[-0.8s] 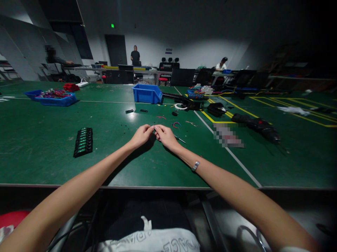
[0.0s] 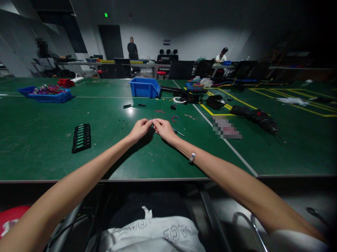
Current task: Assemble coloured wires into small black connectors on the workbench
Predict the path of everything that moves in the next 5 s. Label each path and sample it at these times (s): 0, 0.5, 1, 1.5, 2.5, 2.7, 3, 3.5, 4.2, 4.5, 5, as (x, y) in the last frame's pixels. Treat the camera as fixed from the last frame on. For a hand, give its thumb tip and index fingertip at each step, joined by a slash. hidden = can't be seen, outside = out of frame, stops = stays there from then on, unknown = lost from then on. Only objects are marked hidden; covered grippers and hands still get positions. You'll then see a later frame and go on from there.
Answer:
small black connector with green circuit board: (153, 125) (152, 124) hidden hidden (151, 121) (151, 121) (152, 120) (150, 120) stops
left hand: (154, 120)/(150, 128) (152, 117)/(150, 125) (152, 117)/(151, 124) (151, 117)/(151, 123) (151, 116)/(149, 126) (151, 117)/(149, 124) (151, 119)/(150, 121) stops
right hand: (152, 120)/(151, 125) (152, 118)/(150, 123) (153, 118)/(150, 121) (153, 117)/(149, 120) (153, 117)/(150, 120) (154, 118)/(150, 119) (154, 118)/(153, 117) (157, 119)/(155, 120) (154, 119)/(153, 120) stops

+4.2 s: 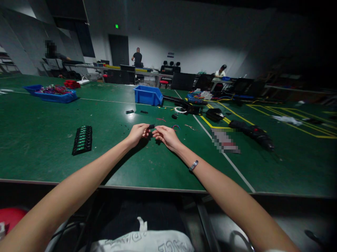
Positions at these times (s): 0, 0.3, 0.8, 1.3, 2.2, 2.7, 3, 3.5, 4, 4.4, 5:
small black connector with green circuit board: (152, 127) (152, 127) (151, 128) (152, 129) (153, 129) (153, 129) (153, 128) (154, 128) (154, 128) (158, 130) (156, 132)
right hand: (156, 128)/(155, 128) (155, 127)/(156, 128) (156, 128)/(154, 128) (155, 128)/(154, 127) (156, 127)/(155, 128) (156, 127)/(157, 127) (157, 126)/(157, 128) (160, 124)/(159, 125) (153, 130)/(154, 126) (153, 133)/(153, 127) (152, 135)/(153, 126)

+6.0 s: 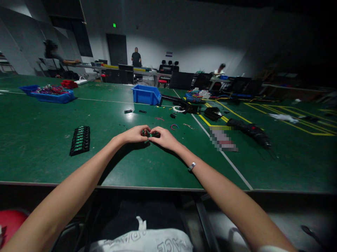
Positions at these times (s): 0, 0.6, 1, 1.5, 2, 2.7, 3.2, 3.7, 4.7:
left hand: (148, 139)/(151, 134) (150, 140)/(150, 135) (148, 136)/(152, 131) (152, 129)/(152, 130) (151, 126)/(150, 129) (151, 125)/(150, 130) (150, 125)/(147, 131) (151, 126)/(147, 133) (148, 125)/(146, 131)
right hand: (150, 139)/(149, 134) (150, 137)/(150, 134) (152, 131)/(151, 127) (152, 131)/(150, 126) (152, 132)/(150, 127) (152, 131)/(150, 131) (151, 132)/(149, 134) (150, 134)/(149, 128) (150, 138)/(150, 134)

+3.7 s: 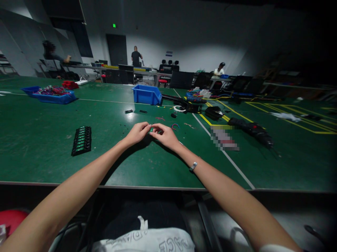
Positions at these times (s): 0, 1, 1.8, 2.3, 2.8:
left hand: (151, 126)/(148, 132) (149, 125)/(147, 130) (148, 132)/(151, 133) stops
right hand: (151, 133)/(150, 127) (151, 138)/(151, 134) stops

